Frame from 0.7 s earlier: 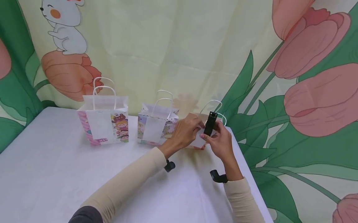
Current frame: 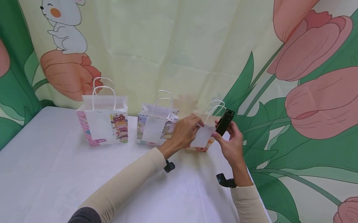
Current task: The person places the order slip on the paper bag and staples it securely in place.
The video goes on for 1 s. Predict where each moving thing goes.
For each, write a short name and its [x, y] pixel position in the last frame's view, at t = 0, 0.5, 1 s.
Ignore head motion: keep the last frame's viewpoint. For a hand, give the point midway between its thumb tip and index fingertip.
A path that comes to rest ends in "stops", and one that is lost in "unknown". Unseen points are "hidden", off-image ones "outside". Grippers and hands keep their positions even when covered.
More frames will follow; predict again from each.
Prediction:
black stapler: [225, 123] [226, 131] [224, 141]
right hand: [219, 126] [224, 134] [222, 143]

